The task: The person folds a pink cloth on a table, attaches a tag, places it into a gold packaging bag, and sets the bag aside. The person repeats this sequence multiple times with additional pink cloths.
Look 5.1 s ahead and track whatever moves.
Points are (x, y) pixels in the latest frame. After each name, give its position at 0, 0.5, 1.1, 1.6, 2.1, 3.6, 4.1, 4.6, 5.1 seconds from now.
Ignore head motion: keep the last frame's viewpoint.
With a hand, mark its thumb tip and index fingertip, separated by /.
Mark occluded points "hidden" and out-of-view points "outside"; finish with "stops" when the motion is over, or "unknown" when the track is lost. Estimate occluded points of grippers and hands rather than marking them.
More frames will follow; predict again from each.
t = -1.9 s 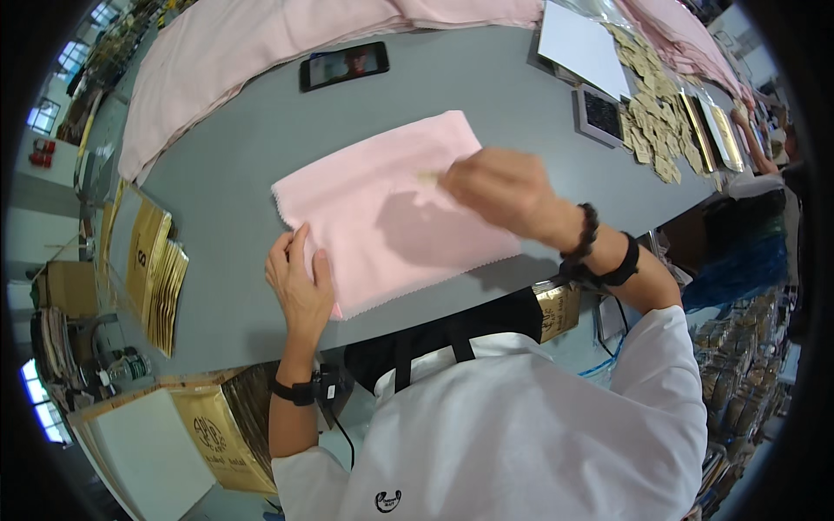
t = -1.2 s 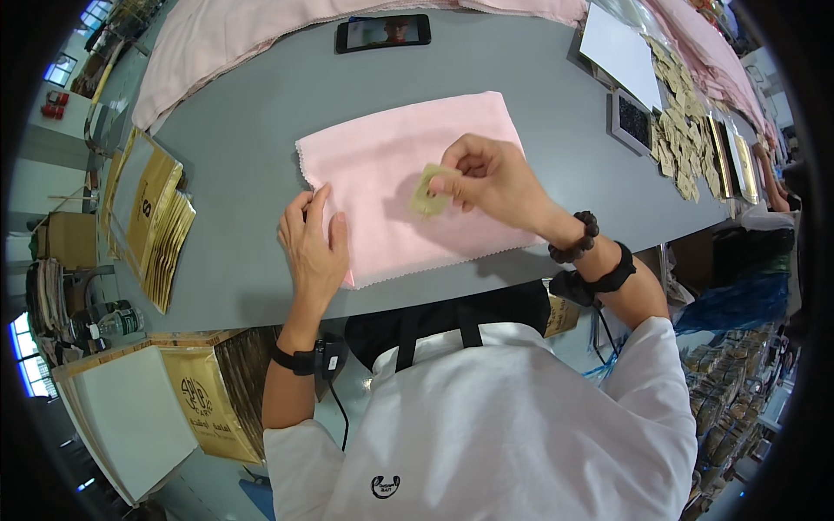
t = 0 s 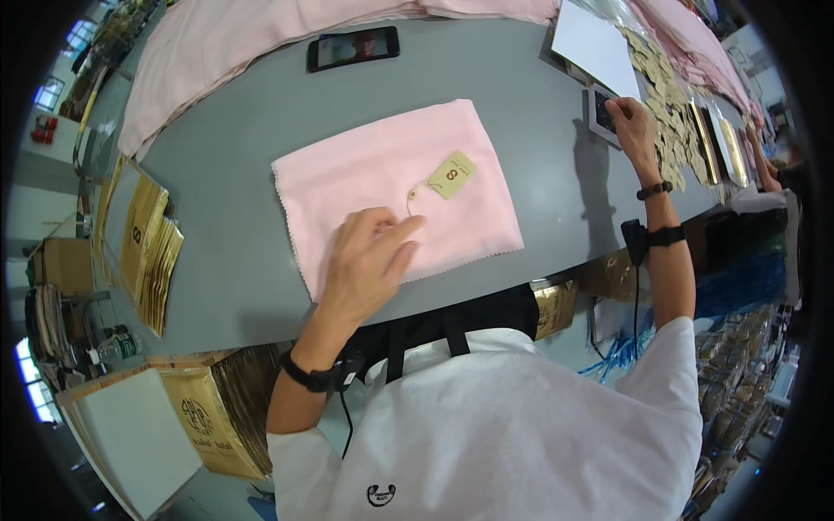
pink cloth: (395, 195) (395, 195) (395, 195) (395, 195) (395, 195) (382, 200) stops
small safety pin: hidden (437, 223) (412, 259) (397, 246) (381, 225) (331, 289) (328, 288) (326, 290) (322, 294)
left hand: (408, 247)/(411, 225) (408, 248)/(405, 241) (405, 260)/(405, 258) (388, 251)/(385, 249) (367, 233)/(366, 231) (323, 294)/(320, 290) (321, 295)/(319, 293) (325, 294)/(330, 295) (321, 298)/(326, 299)
right hand: (606, 102)/(610, 102) (446, 212)/(443, 215) (423, 268)/(424, 254) (408, 247)/(404, 242) (400, 223)/(398, 220) (348, 285)/(342, 282) (337, 285)/(335, 278) (341, 294)/(329, 283) (337, 294)/(324, 286)

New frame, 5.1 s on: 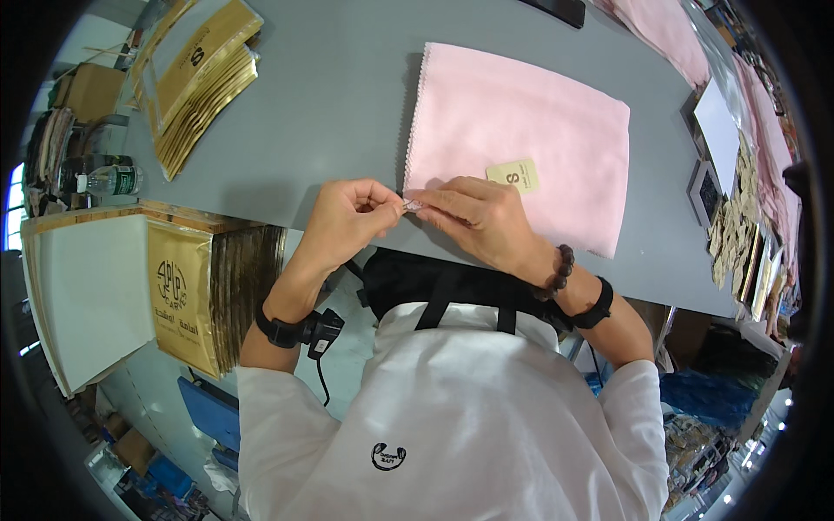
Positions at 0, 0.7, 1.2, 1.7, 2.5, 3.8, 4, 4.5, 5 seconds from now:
pink cloth: (520, 142) (588, 139) (593, 136) (592, 141) (578, 149) (549, 184) (545, 192) (538, 210) (521, 236)
gold hang tag with string: (513, 176) (513, 176) (513, 176) (513, 176) (513, 176) (493, 206) (490, 195) (487, 211) hidden
gold packaging bag: (193, 52) (192, 50) (164, 62) (326, 73) (369, 44) (401, 60) (397, 57) (380, 119) (442, 77)
left hand: (402, 208)/(403, 212) (183, 111)/(181, 104) (175, 108)/(171, 101) (382, 149)/(378, 150) (415, 110)/(407, 101) (410, 159)/(393, 158) (397, 157)/(382, 160) (481, 71)/(471, 59) (476, 184)/(476, 150)
right hand: (428, 212)/(420, 197) (503, 178)/(503, 159) (497, 182)/(495, 161) (403, 165)/(401, 144) (544, 84)/(547, 61) (423, 186)/(414, 137) (427, 164)/(425, 129) (429, 175)/(418, 139) (454, 174)/(444, 154)

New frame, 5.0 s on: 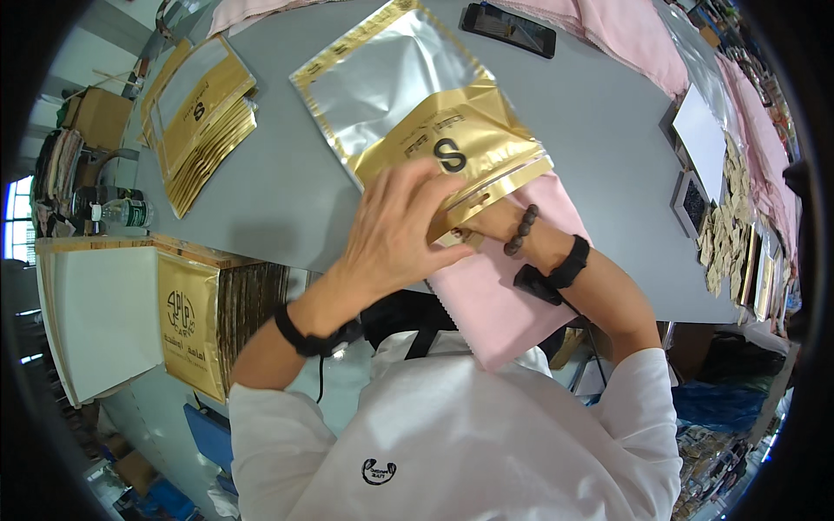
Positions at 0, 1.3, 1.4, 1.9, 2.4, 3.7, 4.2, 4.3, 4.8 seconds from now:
pink cloth: (502, 267) (481, 251) (487, 261) (485, 236) (466, 215) (446, 158) (447, 152) (446, 153) (455, 157)
gold hang tag with string: hidden hidden hidden hidden hidden (406, 132) (411, 125) (410, 122) (421, 125)
gold packaging bag: (420, 124) (405, 127) (411, 128) (410, 123) (402, 98) (435, 199) (434, 197) (432, 195) (444, 202)
left hand: (452, 223)/(449, 192) (429, 241)/(427, 236) (429, 242)/(425, 234) (409, 265)/(406, 258) (438, 252)/(436, 228) (431, 308)/(439, 299) (441, 305)/(443, 296) (453, 314)/(456, 302) (363, 280)/(372, 271)
right hand: (437, 213)/(426, 195) (457, 180)/(455, 157) (478, 248)/(470, 213) (510, 300)/(488, 264) (521, 272)/(486, 240) (496, 311)/(502, 330) (477, 315)/(484, 339) (470, 314)/(479, 336) (517, 306)/(526, 328)

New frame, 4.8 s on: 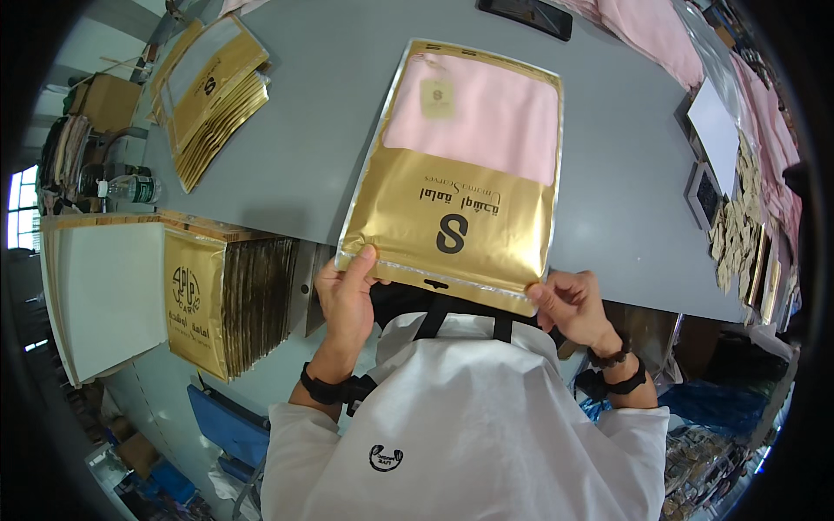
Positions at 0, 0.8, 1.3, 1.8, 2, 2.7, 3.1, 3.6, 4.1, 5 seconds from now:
gold packaging bag: (459, 172) (387, 204) (200, 297) (190, 301) (187, 291) stops
pink cloth: (639, 29) (639, 29) (639, 29) (639, 29) (639, 29) outside outside outside outside outside
left hand: (372, 253)/(382, 245) (319, 262)/(363, 213) (206, 317)/(207, 311) (211, 301)/(231, 300) (222, 274)/(242, 278) (341, 175)/(350, 193) (341, 169)/(349, 188) (561, 35)/(561, 30) outside outside
right hand: (529, 286)/(537, 309) (480, 334)/(455, 288) (529, 262)/(524, 247) (547, 243)/(539, 232) (562, 177)/(556, 168) (617, 25)/(618, 27) (637, 23)/(635, 24) outside (629, 7)/(631, 12) (605, 11)/outside

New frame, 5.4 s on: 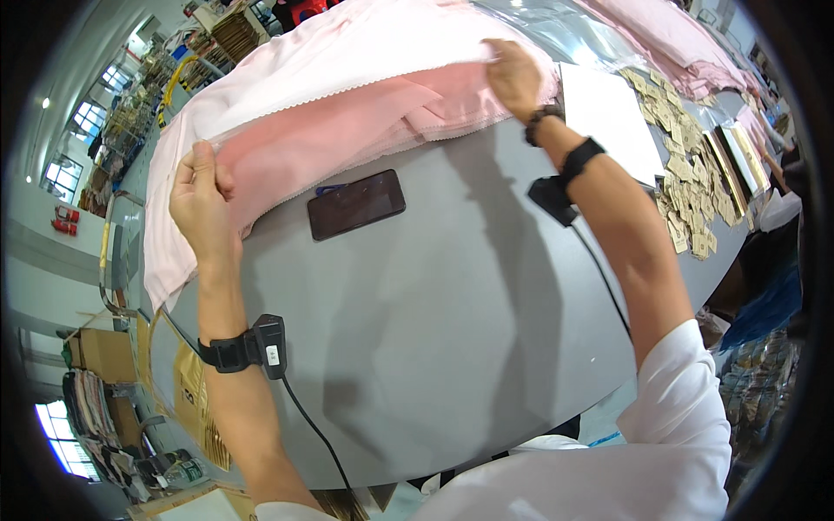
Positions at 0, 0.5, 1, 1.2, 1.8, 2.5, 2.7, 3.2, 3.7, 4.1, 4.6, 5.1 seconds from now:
pink cloth: (345, 63) (295, 137) (311, 137) (291, 156) (298, 204) (319, 178) (322, 188) (365, 169) (448, 227) (381, 274) (232, 413) (419, 327)
left hand: (203, 144)/(220, 152) (260, 188)/(266, 186) (212, 213)/(212, 202) (197, 237)/(194, 220) (172, 311)/(173, 312) (263, 294)/(250, 261) (297, 316)/(289, 276) (302, 286)/(292, 270) (105, 353)/(100, 346) (52, 300)/(56, 288) unknown
right hand: (491, 61)/(481, 42) (690, 123)/(694, 91) (701, 208)/(700, 195) (726, 203)/(726, 191) (754, 162)/(751, 151) (340, 318)/(291, 249) (319, 321)/(267, 224) (615, 39)/(579, 2) unknown

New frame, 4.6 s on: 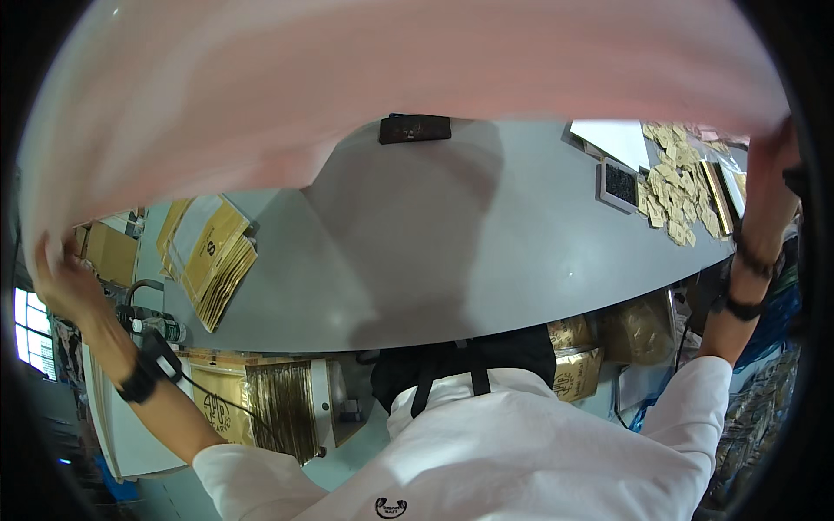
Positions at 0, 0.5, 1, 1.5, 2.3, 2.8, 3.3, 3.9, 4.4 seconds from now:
pink cloth: (404, 65) (433, 246) (429, 249) (427, 261) (431, 232) (440, 269) stops
left hand: (42, 240)/(48, 220) (270, 362)/(273, 353) (280, 194)/(274, 197) (249, 255)/(245, 242) (248, 182)/(243, 180) (282, 308)/(277, 297) (296, 265)/(285, 243) (277, 290)/(275, 292) (300, 315)/(276, 295)

